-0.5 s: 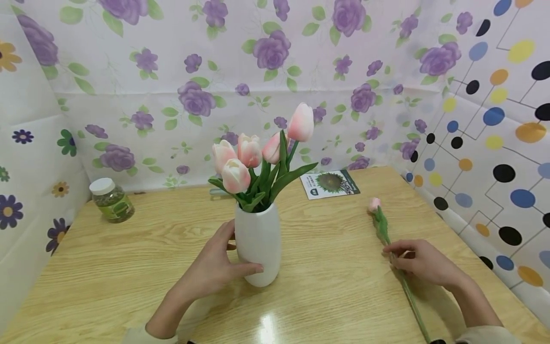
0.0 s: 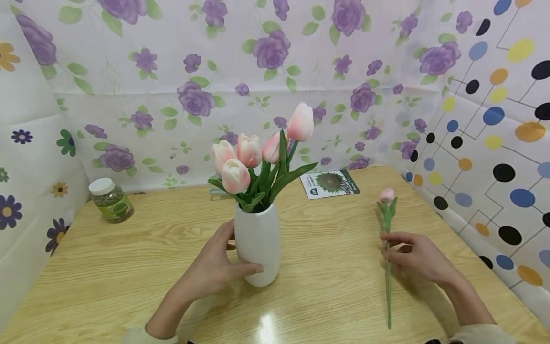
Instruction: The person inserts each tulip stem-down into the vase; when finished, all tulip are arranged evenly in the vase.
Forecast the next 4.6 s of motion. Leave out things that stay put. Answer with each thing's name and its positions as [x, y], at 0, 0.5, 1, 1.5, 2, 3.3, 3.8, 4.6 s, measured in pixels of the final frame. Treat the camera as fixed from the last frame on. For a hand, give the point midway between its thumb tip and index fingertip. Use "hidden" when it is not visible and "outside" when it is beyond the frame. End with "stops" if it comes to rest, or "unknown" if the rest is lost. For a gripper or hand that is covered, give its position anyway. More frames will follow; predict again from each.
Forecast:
single pink tulip with green stem: [388, 245] [383, 232] [379, 211] [372, 195] [369, 185] [360, 169] [360, 157] [359, 146]
right hand: [376, 242] [371, 229] [366, 209] [356, 194] [354, 184] [345, 164] [345, 154] [335, 152]

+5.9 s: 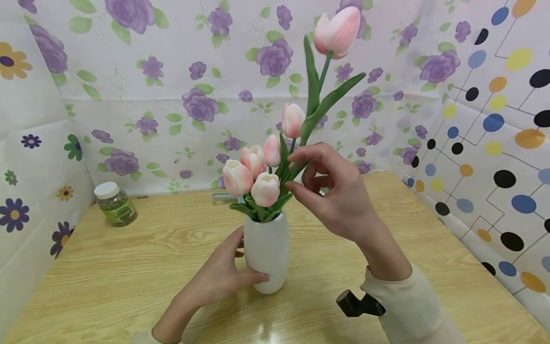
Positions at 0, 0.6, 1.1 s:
single pink tulip with green stem: [308, 129] [295, 147] [292, 159]
right hand: [288, 175] [278, 199] [276, 209]

